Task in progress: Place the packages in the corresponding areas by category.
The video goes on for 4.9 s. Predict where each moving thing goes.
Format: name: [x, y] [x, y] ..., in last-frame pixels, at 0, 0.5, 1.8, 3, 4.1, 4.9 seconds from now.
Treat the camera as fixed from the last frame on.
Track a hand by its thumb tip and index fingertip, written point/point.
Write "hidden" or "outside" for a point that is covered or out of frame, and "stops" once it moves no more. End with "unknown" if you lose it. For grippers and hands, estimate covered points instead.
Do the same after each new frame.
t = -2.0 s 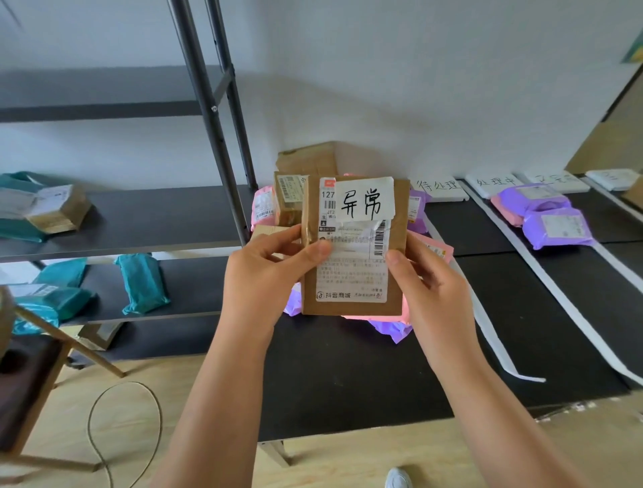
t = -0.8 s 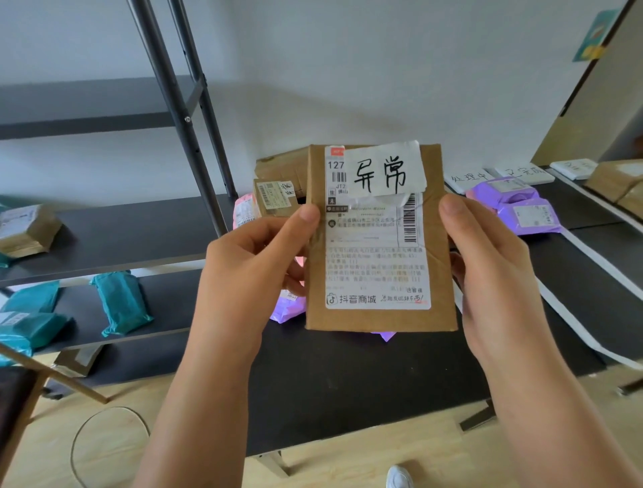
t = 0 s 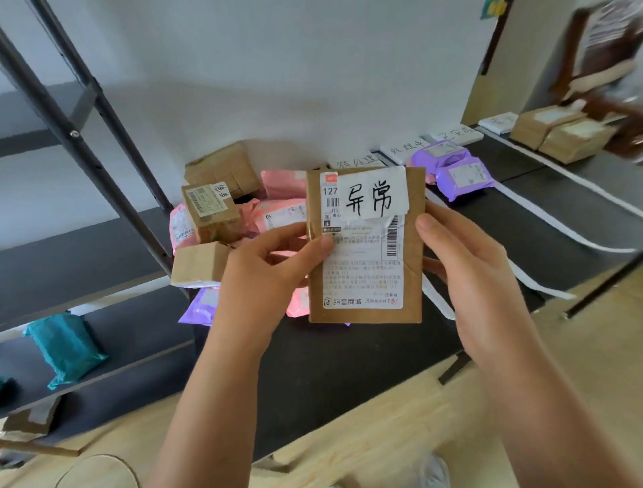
flat cardboard box with handwritten note: [366, 246] [589, 242] outside [642, 154] outside hidden
left hand: [329, 238]/[319, 222] [556, 227]/[544, 222] outside [638, 156]/[610, 158] outside/[621, 143] [626, 246]/[593, 239]
right hand: [417, 220]/[403, 199] [631, 230]/[630, 214] outside outside outside [623, 207]/[592, 205]

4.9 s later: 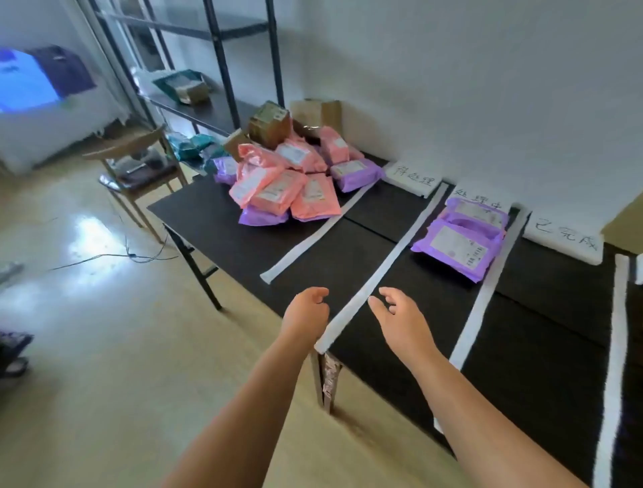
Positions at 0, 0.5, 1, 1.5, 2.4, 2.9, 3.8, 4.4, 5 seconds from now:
pink mailer marked 2-1256: [251, 185] [251, 185] [251, 185] [251, 185] [297, 223] [316, 204] [321, 147] [309, 153] [311, 155]
left hand: [320, 307]/[325, 288] [215, 268]/[220, 255] [208, 202]/[213, 197] [218, 171]/[227, 171] [226, 150]/[239, 151] [244, 138]/[250, 123] [224, 95]/[224, 100] [215, 68]/[216, 80] [212, 71]/[210, 73]
right hand: [372, 294]/[380, 285] [265, 248]/[276, 242] [250, 192]/[256, 190] [257, 175]/[263, 180] [261, 158]/[260, 163] [264, 131]/[259, 130] [243, 98]/[255, 103] [235, 106]/[235, 103] [234, 79]/[240, 76]

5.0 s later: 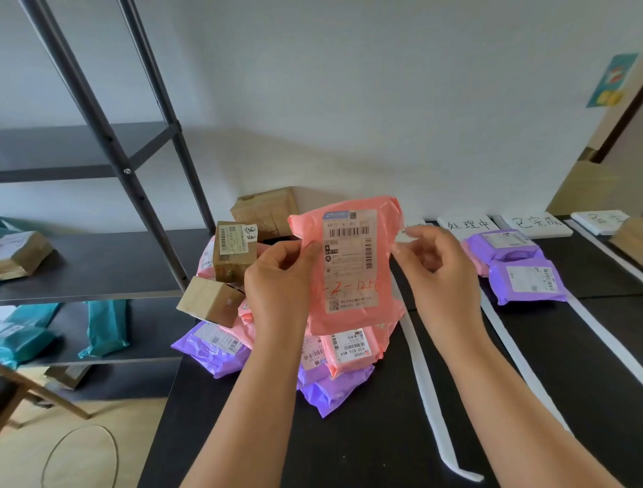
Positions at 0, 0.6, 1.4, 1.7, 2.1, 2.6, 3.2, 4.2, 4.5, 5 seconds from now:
pink mailer marked 2-1256: [350, 265] [361, 275] [385, 244] [393, 238] [395, 257] [478, 345] outside outside outside outside
left hand: [314, 240]/[315, 245] [328, 236]/[323, 248] [344, 235]/[324, 242] [338, 239]/[332, 246] [342, 251]/[344, 245] [429, 316]/[433, 315] outside outside outside [639, 263]/[635, 264]
right hand: [398, 242]/[405, 234] [394, 230]/[393, 231] [442, 192]/[434, 195] [456, 190]/[449, 192] [457, 219]/[490, 183] [557, 348]/[561, 344] outside outside outside outside

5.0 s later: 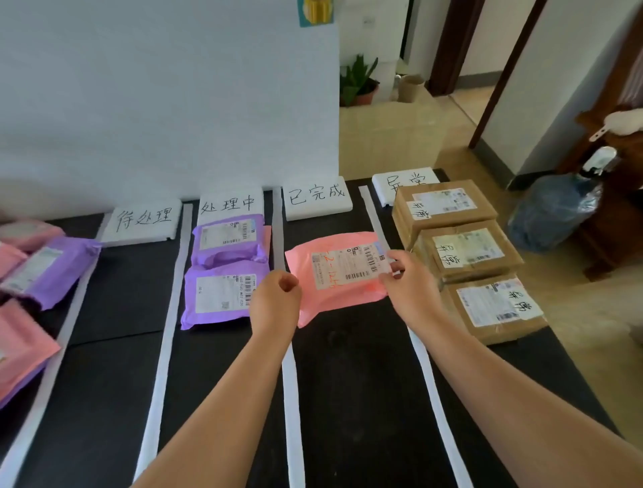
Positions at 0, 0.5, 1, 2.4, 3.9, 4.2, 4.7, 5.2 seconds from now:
pink mailer marked 2-1256: [340, 272] [327, 228] [328, 235] [334, 233] stops
left hand: [292, 281]/[293, 280] [298, 246]/[297, 233] [303, 248]/[305, 243] [96, 429]/[69, 398] outside outside outside outside
right hand: [385, 269]/[388, 249] [361, 229]/[357, 216] [359, 252]/[350, 232] [151, 399]/[144, 348] outside outside outside outside

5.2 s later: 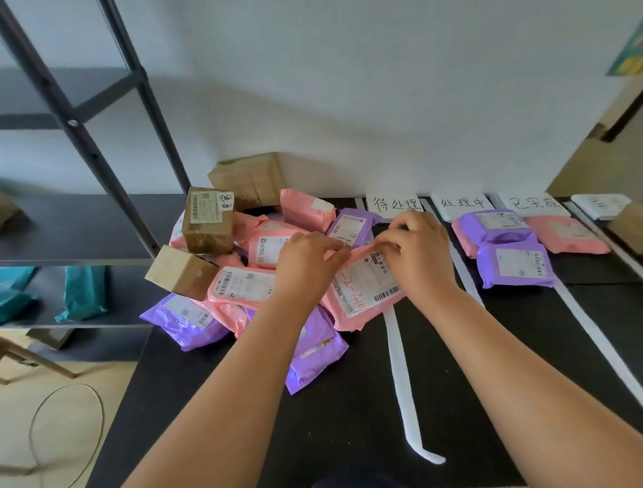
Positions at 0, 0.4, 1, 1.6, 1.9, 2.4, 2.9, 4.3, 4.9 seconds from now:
pink mailer marked 3-2-410: [362, 284] [354, 247] [352, 214] [356, 207] [351, 218] [365, 240] [377, 224] [397, 308] outside
left hand: [347, 247]/[344, 244] [325, 233]/[330, 230] [324, 217]/[322, 219] [310, 189]/[306, 205] [305, 183]/[301, 183] [325, 176]/[327, 196] [332, 209]/[334, 200] [368, 281]/[375, 281] [565, 387]/[563, 375]
right hand: [381, 245]/[379, 240] [379, 220]/[379, 191] [391, 215]/[385, 224] [400, 207]/[395, 207] [398, 215]/[391, 219] [407, 181]/[400, 190] [431, 175]/[421, 181] [453, 282]/[449, 276] outside

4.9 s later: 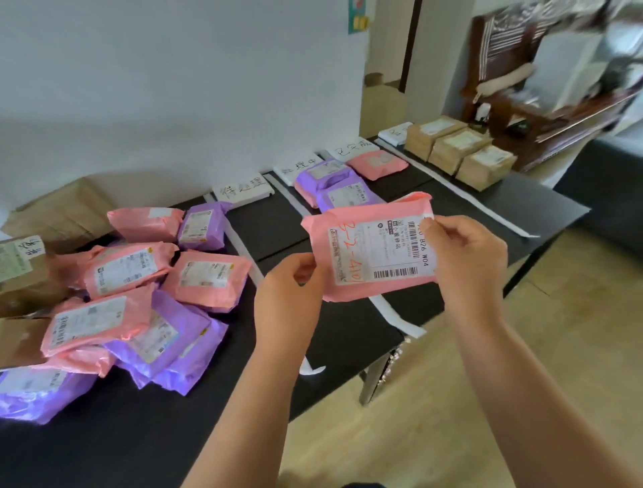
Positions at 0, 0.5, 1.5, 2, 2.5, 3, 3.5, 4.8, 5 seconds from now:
pink mailer marked 3-2-410: [372, 249] [536, 246] [476, 155] [435, 150] [392, 139] [388, 144] [405, 132] hidden hidden
left hand: [322, 261]/[323, 254] [483, 251]/[482, 246] [453, 169]/[442, 167] [419, 163]/[409, 164] [383, 156]/[378, 152] [382, 164]/[375, 158] [402, 162]/[387, 150] [243, 415]/[202, 393] [189, 415]/[151, 393]
right hand: [431, 221]/[426, 223] [566, 247]/[566, 226] [491, 162]/[488, 150] [446, 154]/[441, 147] [408, 146]/[398, 141] [405, 152]/[397, 144] [418, 145]/[410, 136] [275, 337]/[249, 317] [223, 336]/[202, 317]

